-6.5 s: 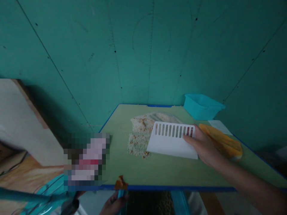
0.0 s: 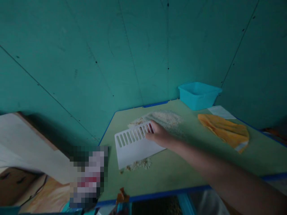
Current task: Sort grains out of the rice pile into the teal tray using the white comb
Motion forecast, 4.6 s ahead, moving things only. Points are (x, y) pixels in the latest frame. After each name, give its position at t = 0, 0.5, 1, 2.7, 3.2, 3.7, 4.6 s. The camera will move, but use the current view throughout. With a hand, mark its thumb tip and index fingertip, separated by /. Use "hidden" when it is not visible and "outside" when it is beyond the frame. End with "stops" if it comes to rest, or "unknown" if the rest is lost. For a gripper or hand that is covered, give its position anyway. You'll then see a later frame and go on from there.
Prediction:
white slotted plastic comb: (137, 145) (135, 152) (134, 156) (133, 165) (131, 171) (133, 166) (168, 165)
right hand: (146, 135)/(147, 131) (145, 142)/(144, 136) (144, 145)/(147, 139) (144, 152)/(145, 145) (143, 155)/(146, 148) (144, 153)/(145, 146) (180, 154)/(181, 152)

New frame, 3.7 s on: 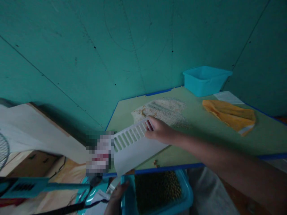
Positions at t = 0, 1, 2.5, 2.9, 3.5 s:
white slotted plastic comb: (137, 145) (169, 145) (169, 126) (169, 128) (169, 133)
teal tray with beans: (157, 191) (168, 191) hidden (164, 187) (172, 184)
left hand: (120, 177)/(121, 179) (135, 172)/(133, 174) unknown
right hand: (146, 135)/(148, 129) (181, 136)/(182, 133) (178, 118)/(179, 112) (178, 120)/(177, 114) (177, 123)/(176, 117)

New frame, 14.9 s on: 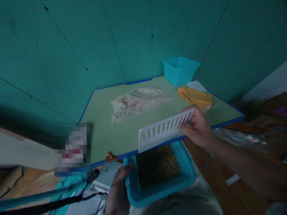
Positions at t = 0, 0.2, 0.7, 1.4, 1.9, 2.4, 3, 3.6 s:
white slotted plastic comb: (165, 131) (160, 126) (138, 95) (131, 102) (132, 104) (133, 102) (132, 106) (133, 106)
teal tray with beans: (159, 170) (157, 170) (151, 172) (147, 171) (146, 166) (149, 169) (149, 173) (148, 173)
left hand: (135, 165)/(132, 158) (132, 164)/(132, 158) (127, 167)/(126, 160) (118, 167)/(116, 159) (115, 165)/(114, 161) (124, 169)/(119, 167) (127, 167)/(124, 167) (128, 167)/(126, 162)
right hand: (179, 124)/(184, 117) (173, 119)/(174, 113) (147, 90)/(149, 85) (137, 95)/(140, 92) (138, 98)/(141, 95) (142, 96)/(145, 92) (140, 100)/(142, 96) (140, 100)/(141, 95)

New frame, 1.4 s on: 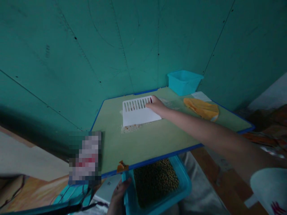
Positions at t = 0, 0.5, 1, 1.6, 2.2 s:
teal tray with beans: (156, 184) (155, 178) (158, 182) (159, 186) (160, 186)
left hand: (127, 178)/(124, 170) (124, 176)/(122, 171) (133, 181)/(127, 179) (137, 179)/(133, 178) (138, 178)/(136, 173)

